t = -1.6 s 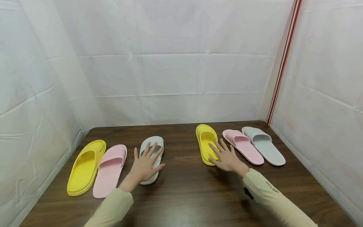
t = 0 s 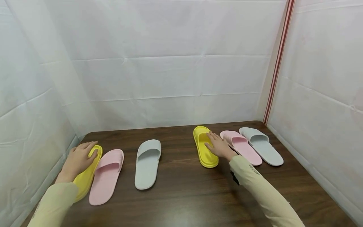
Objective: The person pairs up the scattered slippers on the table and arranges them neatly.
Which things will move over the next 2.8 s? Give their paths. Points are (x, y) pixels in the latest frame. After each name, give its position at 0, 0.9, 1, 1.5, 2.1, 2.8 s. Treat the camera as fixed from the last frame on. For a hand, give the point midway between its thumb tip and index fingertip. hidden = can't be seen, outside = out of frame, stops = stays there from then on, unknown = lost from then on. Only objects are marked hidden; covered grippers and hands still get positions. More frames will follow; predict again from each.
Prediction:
yellow slipper: (84, 175) (83, 174) (83, 174) (81, 180) (80, 184) (78, 184)
yellow slipper: (206, 146) (206, 147) (206, 146) (206, 149) (209, 156) (210, 157)
left hand: (98, 146) (98, 154) (97, 155) (94, 156) (90, 156) (89, 159)

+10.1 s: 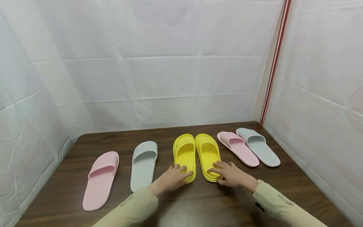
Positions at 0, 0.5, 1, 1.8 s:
left hand: (186, 175) (186, 174) (177, 166) (157, 147)
right hand: (207, 173) (209, 171) (222, 152) (239, 129)

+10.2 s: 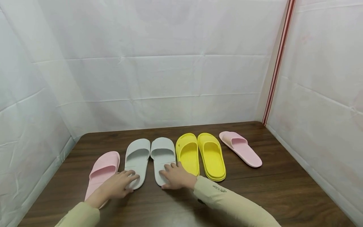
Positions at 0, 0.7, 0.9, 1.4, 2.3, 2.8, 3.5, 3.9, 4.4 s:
pink slipper: (102, 180) (102, 180) (102, 180) (102, 180) (102, 181) (99, 183) (99, 182) (101, 172) (128, 158)
pink slipper: (241, 149) (241, 149) (241, 149) (241, 149) (241, 150) (248, 155) (256, 158) stops
left hand: (136, 180) (125, 164) (116, 156) (112, 151) (115, 157) (111, 159) (107, 161) (108, 151) (132, 137)
right hand: (159, 176) (186, 149) (203, 138) (224, 129) (226, 139) (232, 143) (241, 143) (243, 146) (246, 150)

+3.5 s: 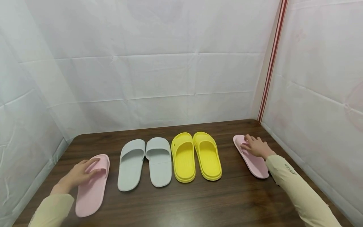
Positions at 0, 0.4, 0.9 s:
pink slipper: (92, 185) (94, 174) (122, 160)
left hand: (101, 163) (102, 152) (126, 138)
right hand: (237, 142) (238, 144) (242, 148)

